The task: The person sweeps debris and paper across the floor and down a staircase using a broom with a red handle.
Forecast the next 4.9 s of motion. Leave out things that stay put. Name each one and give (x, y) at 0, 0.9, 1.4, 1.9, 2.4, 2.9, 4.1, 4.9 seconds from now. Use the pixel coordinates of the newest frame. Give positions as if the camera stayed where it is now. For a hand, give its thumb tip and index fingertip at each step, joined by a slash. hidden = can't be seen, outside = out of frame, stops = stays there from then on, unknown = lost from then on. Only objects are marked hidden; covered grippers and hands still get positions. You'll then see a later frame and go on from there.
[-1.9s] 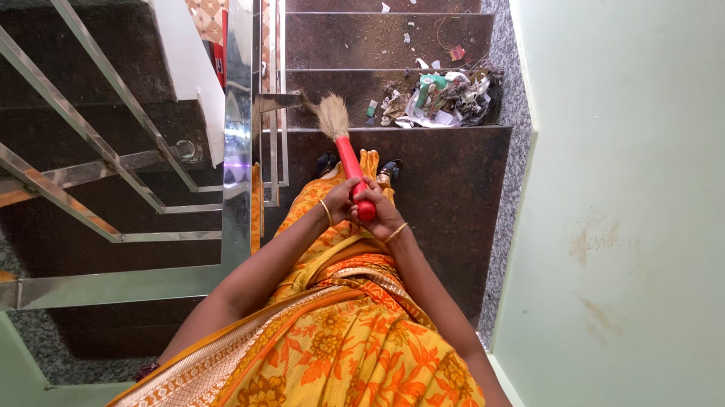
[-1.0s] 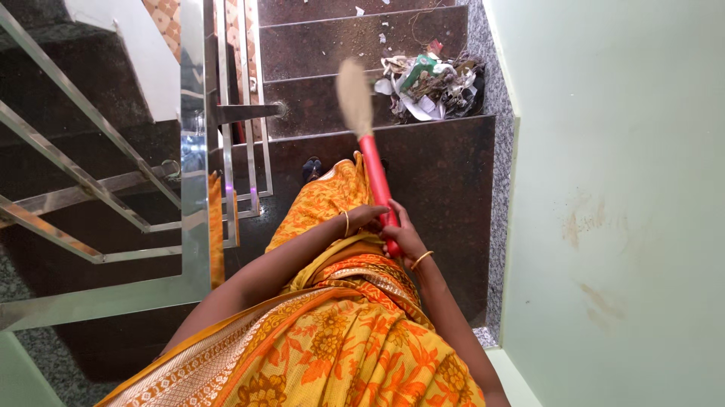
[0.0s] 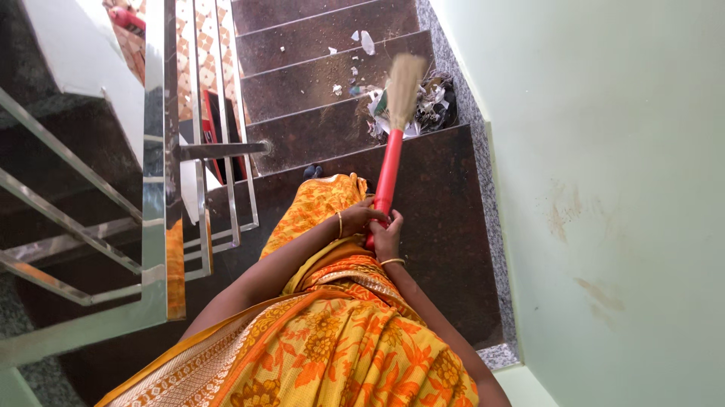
grass broom with red handle: (393, 147) (400, 120) (369, 126) (393, 88) (370, 136) (375, 111) (424, 142) (474, 130)
pile of paper scraps and debris: (415, 106) (409, 72) (409, 72) (408, 29) (397, 61) stops
left hand: (387, 217)/(387, 202) (375, 182)/(376, 185) (367, 177)/(363, 186) (375, 163)/(370, 165) (364, 182)/(361, 192) (361, 183)/(353, 188) (417, 175)/(401, 187) (460, 177)/(465, 185)
right hand: (373, 220)/(392, 208) (369, 183)/(371, 178) (350, 175)/(346, 176) (359, 168)/(363, 160) (348, 178)/(344, 179) (342, 188)/(338, 186) (408, 167)/(401, 166) (456, 168)/(448, 170)

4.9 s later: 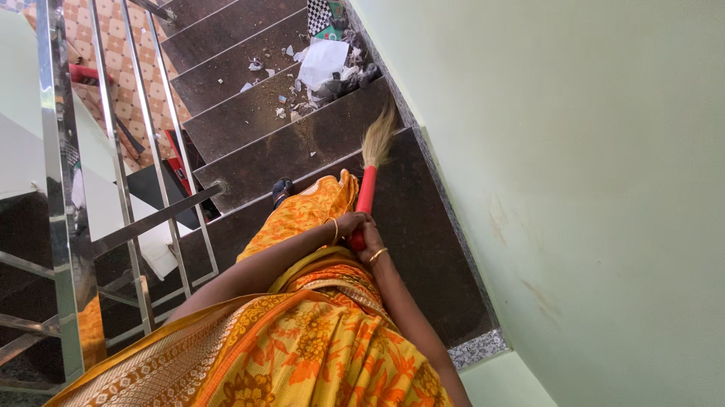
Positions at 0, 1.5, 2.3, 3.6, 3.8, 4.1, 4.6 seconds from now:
grass broom with red handle: (369, 174) (262, 228) (261, 221) (243, 200) (237, 194) (223, 222) (253, 205)
left hand: (368, 221)/(375, 227) (264, 267)/(272, 272) (252, 252)/(267, 243) (241, 245)/(249, 240) (244, 258)/(256, 246) (267, 256)/(271, 254) (239, 273)/(243, 237)
right hand: (353, 221)/(348, 223) (251, 268)/(251, 264) (246, 256)/(245, 254) (256, 242)/(252, 245) (248, 258)/(245, 254) (254, 252)/(245, 255) (236, 262)/(234, 257)

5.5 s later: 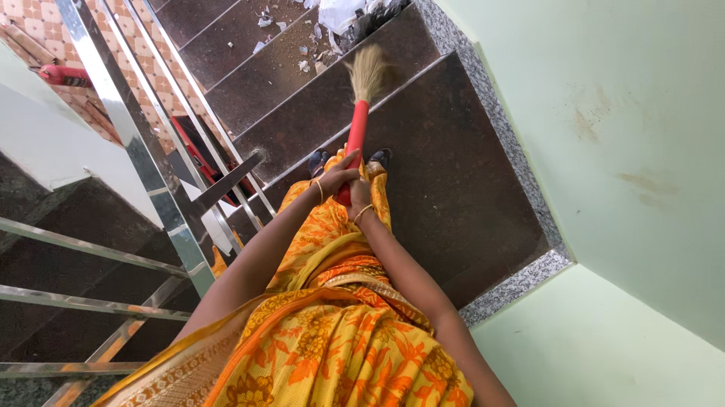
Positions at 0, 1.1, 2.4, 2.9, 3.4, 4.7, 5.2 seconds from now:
grass broom with red handle: (360, 116) (422, 95) (460, 46) (424, 66) (379, 98) (367, 159) (353, 148)
left hand: (359, 173)/(358, 152) (407, 164)/(412, 173) (457, 127)/(465, 135) (430, 128)/(435, 135) (405, 138)/(403, 149) (392, 194)/(399, 193) (378, 186)/(383, 194)
right hand: (348, 171)/(340, 172) (395, 158)/(387, 159) (449, 126)/(437, 122) (425, 125)/(414, 126) (400, 135)/(387, 141) (381, 199)/(372, 202) (366, 194)/(358, 200)

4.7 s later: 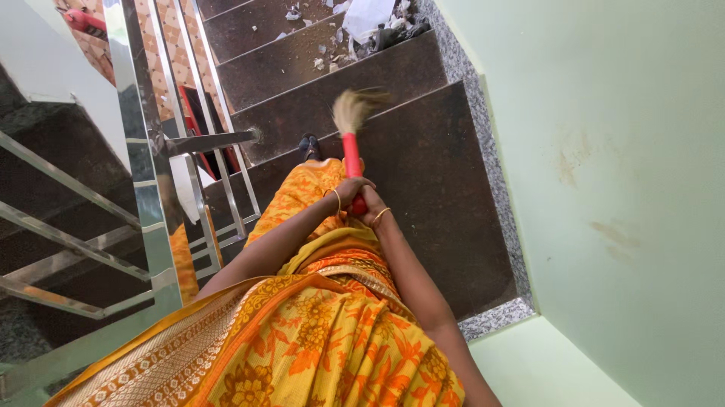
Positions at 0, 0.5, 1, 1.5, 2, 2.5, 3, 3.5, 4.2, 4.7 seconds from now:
grass broom with red handle: (350, 142) (338, 126) (311, 61) (346, 46) (357, 87) (343, 108) (324, 89) (281, 131) (269, 133) (284, 140)
left hand: (367, 183)/(374, 186) (354, 170)/(358, 181) (352, 115)/(354, 115) (430, 66)/(384, 87) (391, 90)/(396, 94) (401, 78)/(406, 101) (367, 118)/(358, 114) (320, 113)/(324, 129) (300, 125)/(302, 124) (346, 112)/(339, 120)
right hand: (354, 184)/(345, 186) (340, 173)/(331, 179) (342, 112)/(334, 124) (419, 76)/(417, 96) (389, 98)/(391, 105) (399, 93)/(399, 106) (375, 121)/(367, 121) (322, 120)/(324, 130) (310, 131)/(313, 135) (346, 114)/(347, 129)

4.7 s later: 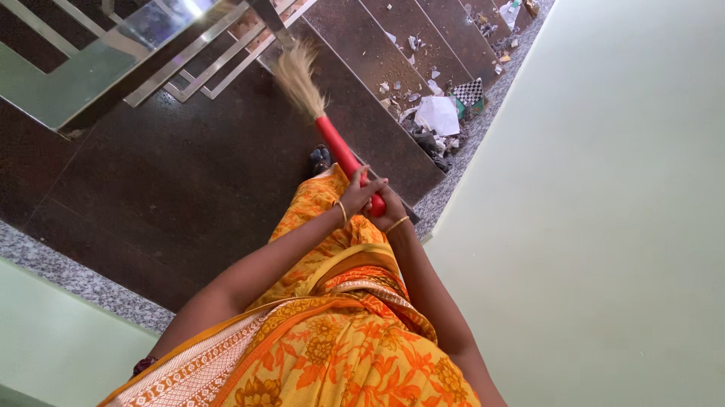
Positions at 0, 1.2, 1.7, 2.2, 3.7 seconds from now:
grass broom with red handle: (326, 127) (442, 229) (415, 217) (449, 184) (533, 70)
left hand: (381, 181)/(367, 169) (443, 251)/(443, 252) (440, 246)/(434, 245) (445, 207)/(442, 212) (499, 79)/(490, 90)
right hand: (377, 178)/(364, 183) (433, 243)/(427, 240) (431, 243)/(422, 241) (442, 207)/(440, 206) (484, 82)/(494, 90)

